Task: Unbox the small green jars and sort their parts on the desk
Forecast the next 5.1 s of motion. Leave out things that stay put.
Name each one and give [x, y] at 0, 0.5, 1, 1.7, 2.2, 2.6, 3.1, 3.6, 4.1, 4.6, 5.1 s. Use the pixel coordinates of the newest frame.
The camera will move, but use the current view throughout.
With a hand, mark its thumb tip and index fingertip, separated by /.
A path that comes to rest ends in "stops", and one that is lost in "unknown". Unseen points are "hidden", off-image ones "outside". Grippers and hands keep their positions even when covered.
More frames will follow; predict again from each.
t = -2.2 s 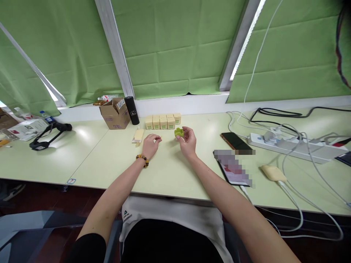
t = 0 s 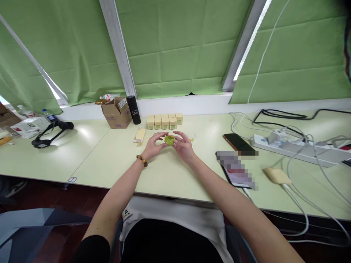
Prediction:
green jar shell: [170, 140] [156, 135] [155, 138] stops
small yellow carton: [179, 118] [179, 118] [179, 118] [179, 118] [179, 118] [179, 118] [179, 118] [179, 118] [180, 120] [170, 134] [169, 148]
left hand: [168, 143]/[168, 134] [155, 138]/[157, 131] [151, 140]/[156, 138] [141, 137]/[139, 129] [143, 138]/[139, 133] [154, 138]/[153, 132] [164, 148]/[165, 147] [164, 148]/[166, 147] [162, 146]/[164, 145] [158, 140]/[160, 133] [158, 145]/[163, 138]
right hand: [174, 140]/[175, 133] [169, 142]/[171, 140] [165, 150]/[164, 150] [166, 150]/[164, 150] [166, 150]/[164, 150] [166, 150]/[164, 150] [181, 126]/[178, 124] [182, 122]/[181, 112] [182, 122]/[181, 116] [169, 138]/[172, 125] [171, 155]/[171, 139]

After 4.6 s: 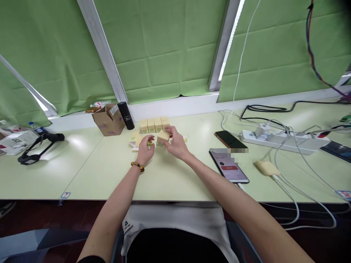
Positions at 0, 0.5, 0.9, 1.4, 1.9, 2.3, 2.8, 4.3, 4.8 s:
small yellow carton: [163, 139] [163, 152] [163, 151] [164, 150] [164, 150] [162, 147] [162, 145] [165, 146] [166, 146]
left hand: [152, 144]/[154, 138] [153, 150]/[158, 142] [151, 148]/[155, 144] [155, 152]/[156, 144] [165, 157]/[161, 146] [163, 150]/[160, 141] [161, 148]/[161, 144] [161, 152]/[162, 142] [163, 152]/[164, 141]
right hand: [163, 142]/[165, 129] [167, 158]/[166, 143] [172, 152]/[169, 144] [170, 155]/[167, 142] [173, 143]/[173, 146] [167, 146]/[169, 140] [168, 149]/[168, 138] [171, 147]/[173, 134] [180, 140]/[177, 132]

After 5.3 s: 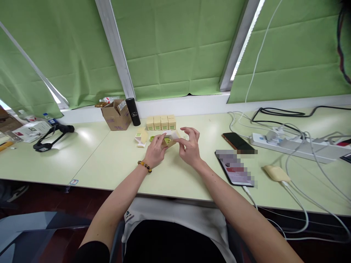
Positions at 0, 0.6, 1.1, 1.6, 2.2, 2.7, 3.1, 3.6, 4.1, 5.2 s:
small yellow carton: [169, 140] [170, 142] [170, 142] [165, 137] [155, 132] [167, 137] [173, 134] stops
green jar with white insert: hidden hidden hidden [179, 139] [172, 152] stops
clear plastic jar cover: hidden hidden hidden [177, 139] [172, 153] stops
left hand: [166, 146]/[166, 133] [167, 147]/[174, 137] [167, 147]/[176, 139] [161, 144]/[165, 132] [154, 134]/[151, 128] [160, 137]/[167, 134] [162, 141]/[163, 131] [167, 144]/[165, 133] [166, 145]/[164, 133] [164, 143]/[167, 135]
right hand: [182, 144]/[173, 142] [177, 142]/[175, 142] [176, 142]/[175, 144] [183, 133]/[186, 136] [173, 149]/[173, 149] [172, 140]/[169, 140] [176, 137]/[176, 136] [172, 139]/[176, 136] [170, 139]/[175, 136] [175, 136]/[172, 138]

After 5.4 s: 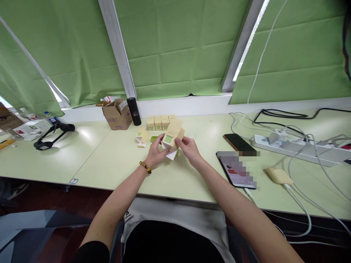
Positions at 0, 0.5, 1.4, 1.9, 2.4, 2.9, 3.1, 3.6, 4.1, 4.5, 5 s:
small yellow carton: [173, 137] [174, 136] [159, 136] [134, 119] [129, 136] [132, 136] [132, 135] [135, 136] stops
green jar with white insert: [174, 152] [174, 152] [174, 152] [174, 152] [174, 152] [174, 152] [174, 152] [174, 152] [174, 152] [174, 151] [167, 140]
clear plastic jar cover: [174, 155] [174, 155] [174, 155] [174, 155] [174, 155] [174, 155] [174, 155] [174, 155] [174, 155] [174, 153] [169, 140]
left hand: [172, 147]/[167, 135] [167, 143]/[169, 140] [154, 140]/[154, 141] [136, 126]/[133, 127] [129, 137]/[124, 136] [132, 136]/[127, 135] [134, 135]/[130, 131] [138, 136]/[134, 133] [161, 147]/[163, 134] [174, 156]/[176, 148] [165, 139]/[168, 139]
right hand: [175, 138]/[173, 138] [177, 137]/[176, 135] [178, 142]/[178, 135] [179, 138]/[179, 136] [179, 139]/[179, 136] [178, 139]/[179, 136] [178, 139]/[179, 136] [178, 139]/[179, 136] [183, 138]/[182, 135] [181, 139]/[182, 138] [175, 144]/[175, 138]

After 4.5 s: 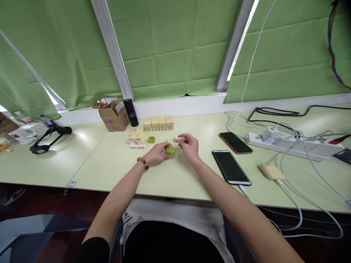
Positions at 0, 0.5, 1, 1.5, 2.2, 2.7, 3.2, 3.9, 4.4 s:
green jar with white insert: [171, 150] [163, 140] [164, 138] [170, 139] [164, 139] [166, 148] [167, 148] [174, 142] [169, 154]
clear plastic jar cover: [171, 153] [165, 141] [164, 141] [169, 142] [166, 140] [165, 149] [165, 149] [161, 144] [157, 139]
left hand: [171, 156]/[173, 147] [161, 139]/[165, 139] [167, 143]/[162, 135] [164, 141]/[163, 136] [167, 145]/[162, 134] [168, 154]/[168, 139] [169, 154]/[168, 140] [165, 147]/[163, 138] [153, 134]/[153, 139]
right hand: [177, 139]/[178, 138] [171, 144]/[172, 138] [167, 148]/[169, 138] [170, 145]/[172, 136] [168, 149]/[171, 137] [169, 148]/[166, 148] [170, 146]/[168, 146] [176, 137]/[179, 140] [172, 148]/[172, 150]

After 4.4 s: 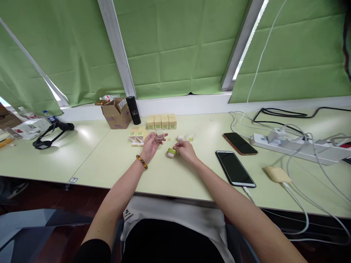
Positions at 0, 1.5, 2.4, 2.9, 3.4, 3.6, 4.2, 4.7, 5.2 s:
green jar with white insert: [171, 153] [171, 152] [171, 152] [171, 152] [171, 152] [171, 150] [168, 138] stops
clear plastic jar cover: [160, 137] [197, 124] [199, 137] stops
left hand: [156, 132]/[156, 137] [165, 146]/[168, 139] [163, 155]/[173, 145] [165, 156]/[176, 148] [169, 157]/[175, 149] [171, 155]/[175, 148] [166, 138]/[172, 138] [166, 137]/[173, 139] [169, 143]/[170, 136]
right hand: [174, 147]/[174, 149] [200, 129]/[199, 127] [203, 140]/[201, 136] [203, 140]/[200, 133] [202, 140]/[200, 132] [198, 136]/[195, 128] [170, 146]/[172, 134] [172, 145]/[173, 135] [173, 139]/[170, 137]

